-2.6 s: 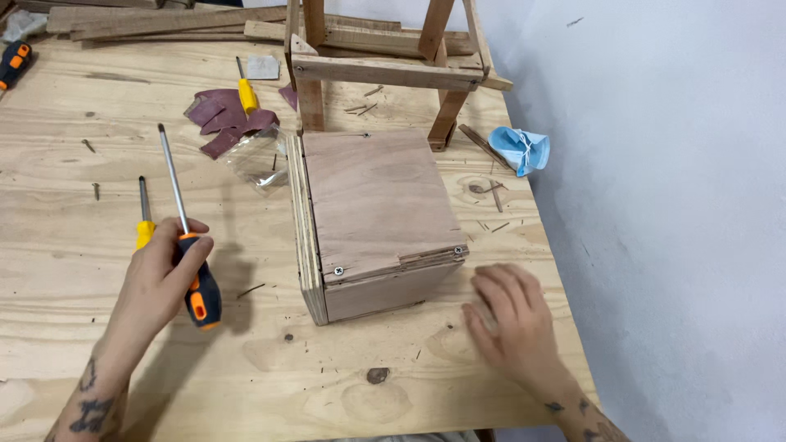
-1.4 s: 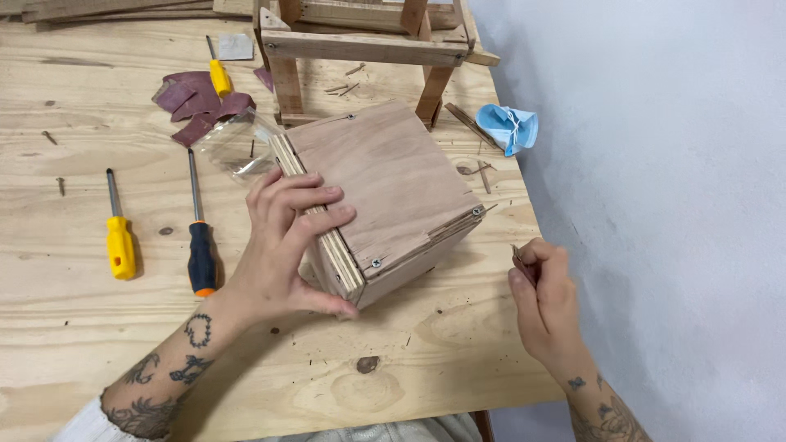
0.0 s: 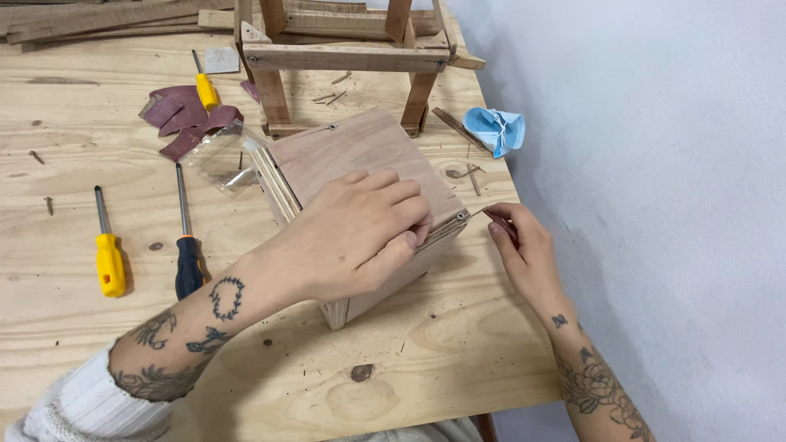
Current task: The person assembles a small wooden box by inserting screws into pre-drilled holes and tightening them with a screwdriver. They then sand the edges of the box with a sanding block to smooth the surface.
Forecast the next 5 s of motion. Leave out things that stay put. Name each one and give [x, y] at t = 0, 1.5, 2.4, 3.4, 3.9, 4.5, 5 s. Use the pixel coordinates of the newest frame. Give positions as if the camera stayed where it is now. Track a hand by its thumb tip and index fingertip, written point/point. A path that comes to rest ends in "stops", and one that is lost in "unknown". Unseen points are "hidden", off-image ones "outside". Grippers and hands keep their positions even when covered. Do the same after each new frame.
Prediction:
thin dark bent nail: hidden hidden hidden hidden hidden [230, 290] [234, 272]
left hand: [413, 240]/[407, 242] [413, 238]/[404, 240] [423, 182]/[425, 162] [413, 201]/[440, 170] [322, 236]/[289, 249] [226, 296]/[219, 297] [216, 282]/[220, 274]
right hand: [495, 223]/[487, 210] [427, 247]/[426, 235] [414, 255]/[403, 237] [501, 186]/[503, 174] [407, 261]/[409, 244] [394, 253]/[417, 245] [400, 252]/[414, 246]

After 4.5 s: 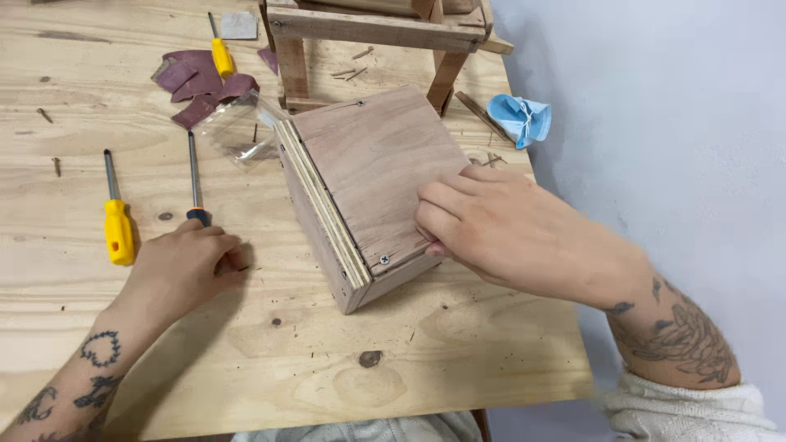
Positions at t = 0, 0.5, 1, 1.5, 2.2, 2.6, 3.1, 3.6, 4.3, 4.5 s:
thin dark bent nail: [243, 268] [249, 250] hidden hidden hidden hidden hidden hidden hidden hidden
left hand: [238, 273]/[231, 274] [229, 259]/[233, 251] [394, 159]/[382, 148] [426, 137]/[416, 139] [208, 147]/[223, 141] [243, 211]/[248, 209] [230, 210]/[242, 188] [220, 216]/[228, 203] [229, 210]/[242, 193] [231, 199]/[241, 180]
right hand: [424, 242]/[447, 236] [429, 242]/[444, 237] [438, 245]/[438, 251] [434, 257]/[438, 241] [437, 241]/[435, 234] [444, 238]/[430, 227] [436, 239]/[443, 232] [437, 235]/[443, 237] [432, 235]/[440, 232] [432, 239]/[430, 237]

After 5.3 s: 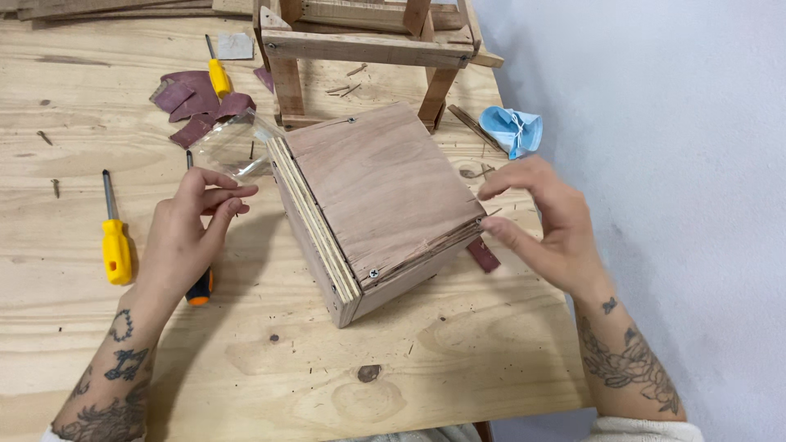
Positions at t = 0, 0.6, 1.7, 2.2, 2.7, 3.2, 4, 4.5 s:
small plywood box: [368, 209] [365, 207] [357, 212] [342, 214] [342, 214] [362, 212] [362, 206] [358, 207]
left hand: [238, 204]/[230, 195] [241, 223]/[239, 214] unknown
right hand: [482, 219]/[484, 196] [444, 245]/[437, 239] [442, 237]/[443, 241] [510, 158]/[502, 145] [495, 229]/[477, 221] [433, 258]/[454, 236] [435, 252]/[441, 232] [444, 244]/[446, 239]

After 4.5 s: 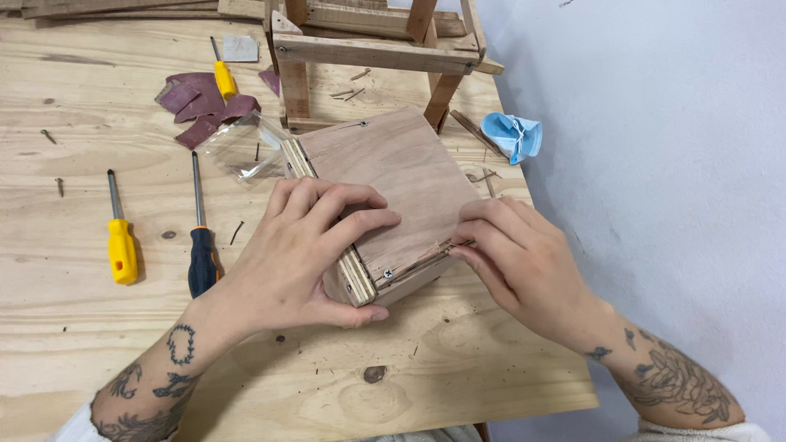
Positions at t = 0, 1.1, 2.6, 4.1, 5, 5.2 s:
small plywood box: [381, 206] [389, 200] [376, 226] [365, 220] stops
small folded reddish sandpaper piece: [484, 256] [484, 256] [436, 247] [433, 255] [434, 252] [455, 226]
left hand: [388, 318]/[394, 219] [382, 308]/[403, 232] [379, 235]/[380, 148] [415, 178]/[397, 138] [416, 174]/[411, 132] [412, 175]/[410, 136]
right hand: [457, 245]/[458, 240] [504, 223]/[492, 218] [443, 271]/[440, 248] [447, 276]/[436, 263] [434, 279]/[436, 262] [460, 235]/[466, 223]

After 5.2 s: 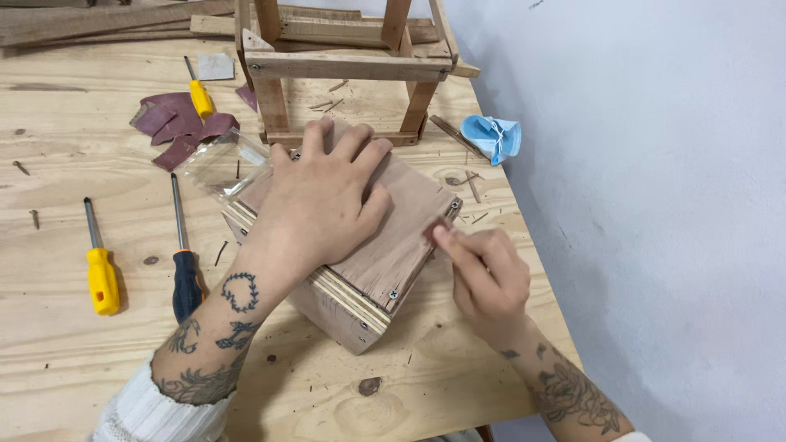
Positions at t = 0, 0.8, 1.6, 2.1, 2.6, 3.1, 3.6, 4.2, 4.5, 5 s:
small folded reddish sandpaper piece: [436, 231] [426, 248] [453, 207] [417, 263] [445, 214] [419, 252] [543, 269] [452, 205] [443, 219] [413, 264]
left hand: [388, 185]/[384, 145] [401, 194]/[388, 143] [407, 197]/[393, 140] [407, 196]/[395, 140] [392, 193]/[387, 153] [394, 181]/[388, 142] stops
right hand: [441, 241]/[445, 228] [424, 276]/[424, 259] [469, 226]/[456, 206] [439, 286]/[421, 270] [459, 241]/[435, 223] [443, 275]/[422, 249] [532, 256]/[542, 270] [465, 223]/[456, 207] [459, 237]/[450, 218] [417, 290]/[416, 278]

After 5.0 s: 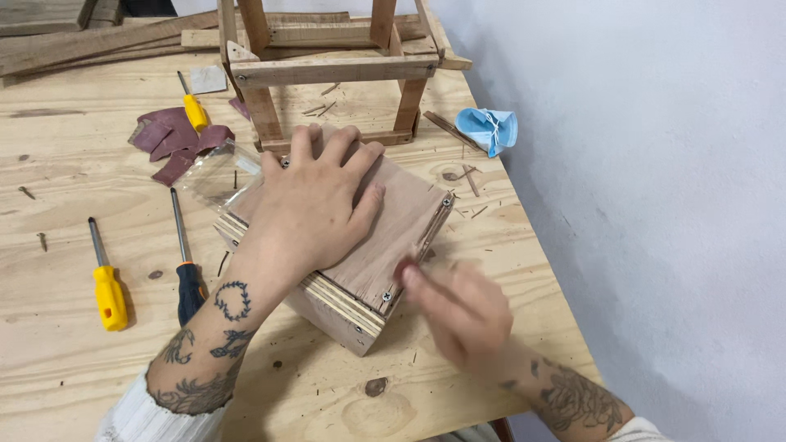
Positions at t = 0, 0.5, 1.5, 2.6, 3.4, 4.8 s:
small folded reddish sandpaper piece: [405, 268] [433, 215] [410, 274] [426, 240] [460, 193] [440, 225]
right hand: [411, 293]/[408, 281] [443, 236]/[433, 218] [411, 292]/[404, 287] [432, 261]/[424, 252] [461, 209]/[453, 193] [438, 238]/[437, 233]

